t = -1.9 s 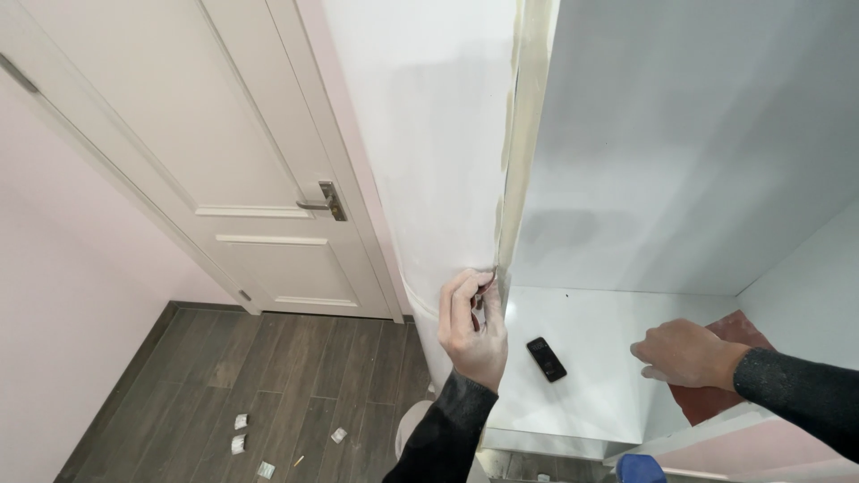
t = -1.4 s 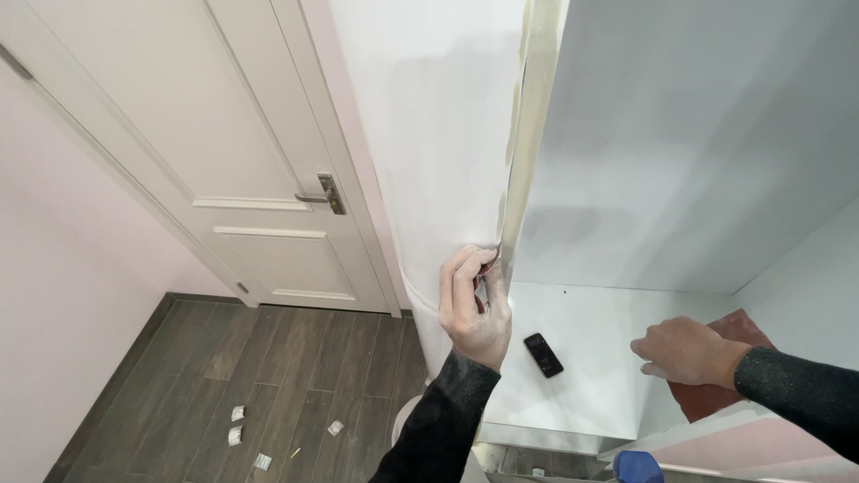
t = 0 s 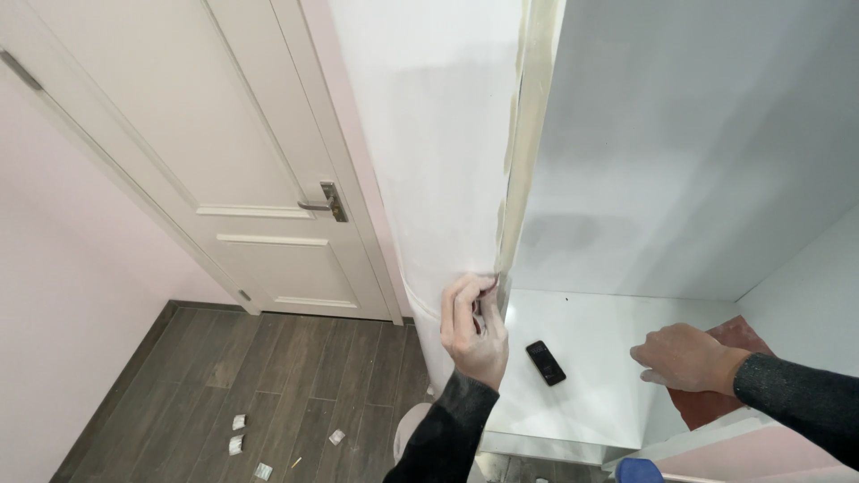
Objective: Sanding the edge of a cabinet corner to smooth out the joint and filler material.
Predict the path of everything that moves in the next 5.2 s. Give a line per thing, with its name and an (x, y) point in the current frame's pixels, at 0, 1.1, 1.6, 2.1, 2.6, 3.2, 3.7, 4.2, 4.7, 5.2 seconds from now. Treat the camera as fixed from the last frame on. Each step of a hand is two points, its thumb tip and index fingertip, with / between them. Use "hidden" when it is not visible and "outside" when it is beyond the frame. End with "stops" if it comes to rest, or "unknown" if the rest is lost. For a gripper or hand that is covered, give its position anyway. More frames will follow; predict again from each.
small folded sandpaper piece: (482, 299) (480, 296) (480, 284) (476, 292) (480, 276) (488, 264) (477, 302) (474, 277) (463, 323) (499, 360)
large red-brown sandpaper sheet: (718, 374) (719, 373) (718, 371) (719, 371) (717, 373) (720, 372) (721, 370) (716, 370) (641, 385) (604, 403)
left hand: (490, 281)/(490, 282) (484, 278)/(490, 278) (488, 266)/(490, 267) (476, 275)/(486, 276) (483, 258)/(489, 262) (477, 249)/(494, 251) (481, 286)/(484, 285) (481, 261)/(484, 260) (486, 313)/(478, 310) (509, 356)/(511, 356)
right hand: (644, 375)/(659, 365) (645, 373)/(661, 365) (644, 372)/(662, 363) (644, 373)/(660, 364) (643, 373)/(661, 365) (645, 372)/(662, 362) (647, 369)/(664, 362) (642, 370)/(660, 364) (548, 340)/(556, 344) (518, 333)/(513, 350)

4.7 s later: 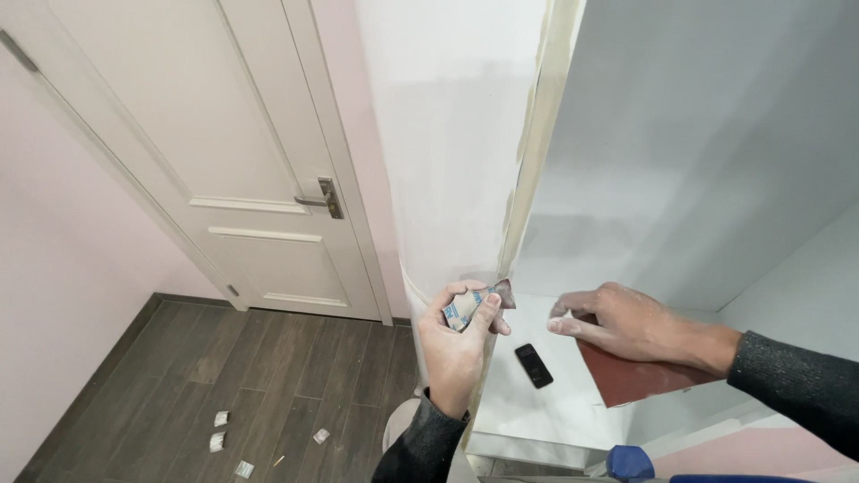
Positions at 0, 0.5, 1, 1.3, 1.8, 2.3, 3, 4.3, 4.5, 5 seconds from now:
small folded sandpaper piece: (472, 303) (507, 338) (540, 311) (542, 316) (540, 311) (525, 308) (503, 318) (476, 281) stops
large red-brown sandpaper sheet: (638, 369) (606, 380) (625, 354) (627, 359) (625, 354) (619, 290) (583, 335) (621, 353) stops
left hand: (495, 294)/(488, 291) (518, 334)/(521, 332) (493, 299)/(513, 267) (495, 295)/(513, 262) (485, 316)/(505, 286) (536, 322)/(517, 288) (527, 316)/(518, 316) (503, 258)/(493, 265) stops
right hand: (551, 325)/(556, 331) (526, 314)/(520, 330) (553, 294)/(554, 312) (553, 300)/(565, 322) (556, 298)/(554, 310) (556, 326)/(542, 302) (537, 318)/(543, 310) (548, 328)/(553, 327) stops

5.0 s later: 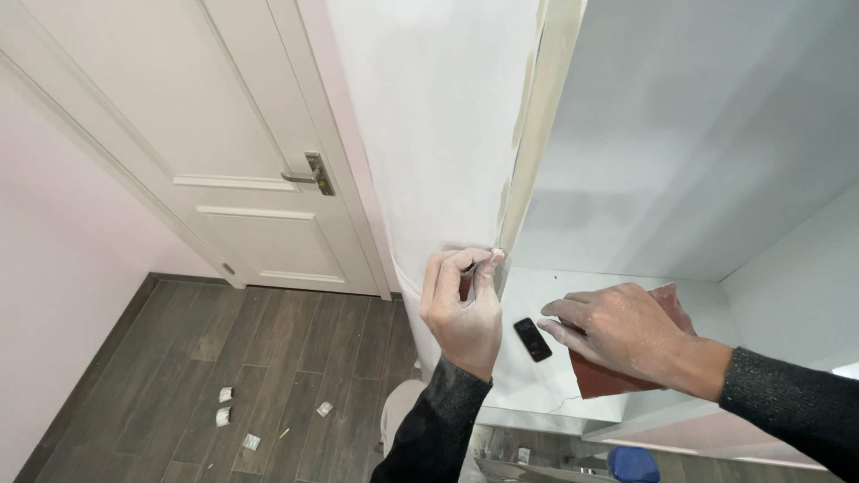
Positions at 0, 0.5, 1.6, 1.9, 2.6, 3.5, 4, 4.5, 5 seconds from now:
large red-brown sandpaper sheet: (628, 349) (643, 349) (701, 366) (700, 364) stops
left hand: (498, 247)/(489, 261) (489, 253)/(483, 266) (494, 231)/(491, 239) (493, 236)/(492, 245) (491, 233)/(495, 241) (486, 250)/(489, 261) (492, 226)/(489, 234) (488, 260)/(493, 269) (494, 227)/(492, 239)
right hand: (551, 323)/(556, 319) (561, 330)/(578, 333) (618, 357)/(645, 358) (617, 358)/(640, 355) (617, 358)/(643, 357) stops

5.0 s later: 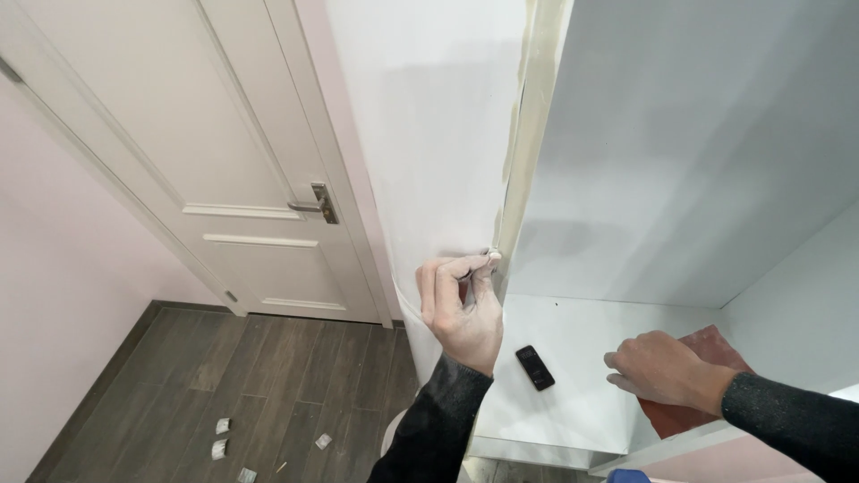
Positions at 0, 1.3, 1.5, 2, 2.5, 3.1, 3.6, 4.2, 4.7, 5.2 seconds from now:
small folded sandpaper piece: (468, 282) (476, 280) (472, 303) (477, 276) (475, 302) (475, 244) (480, 271) (483, 234) (479, 271) (475, 299)
left hand: (489, 251)/(487, 262) (486, 253)/(491, 267) (485, 276)/(487, 292) (477, 256)/(490, 271) (488, 279)/(489, 294) (485, 210)/(490, 233) (496, 241)/(493, 260) (489, 195)/(496, 221) (490, 244)/(494, 261) (494, 273)/(488, 290)

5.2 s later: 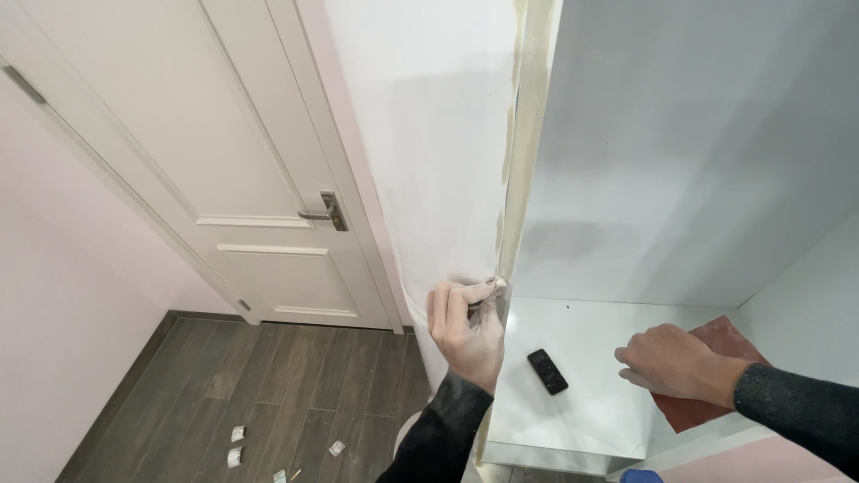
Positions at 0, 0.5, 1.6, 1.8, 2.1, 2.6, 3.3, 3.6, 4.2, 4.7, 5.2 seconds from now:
small folded sandpaper piece: (481, 303) (483, 302) (481, 311) (485, 278) (482, 263) (479, 278) (482, 267) (485, 271) (479, 307) (480, 276) (479, 258)
left hand: (498, 277)/(492, 293) (500, 272)/(494, 288) (497, 285)/(491, 306) (505, 248)/(496, 268) (492, 229)/(493, 250) (495, 248)/(479, 265) (503, 242)/(487, 259) (507, 245)/(487, 265) (502, 290)/(479, 308) (502, 251)/(478, 270) (496, 228)/(483, 253)

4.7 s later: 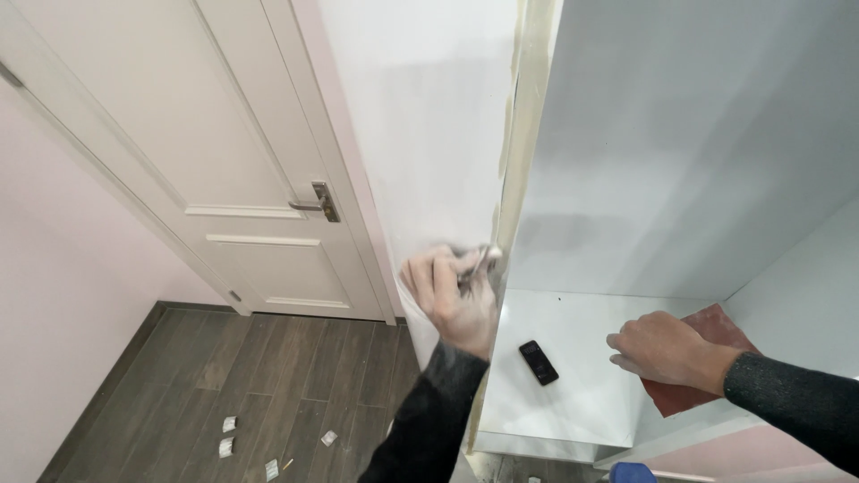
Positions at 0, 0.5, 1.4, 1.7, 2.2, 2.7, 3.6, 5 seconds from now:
small folded sandpaper piece: (475, 268) (475, 250) (473, 302) (483, 277) (475, 286) (473, 300) (474, 305) (467, 293)
left hand: (498, 243)/(473, 262) (492, 220)/(478, 245) (491, 275)/(472, 297) (500, 256)/(485, 279) (496, 268)/(474, 288) (493, 284)/(473, 298) (490, 282)/(474, 303) (485, 278)/(471, 289)

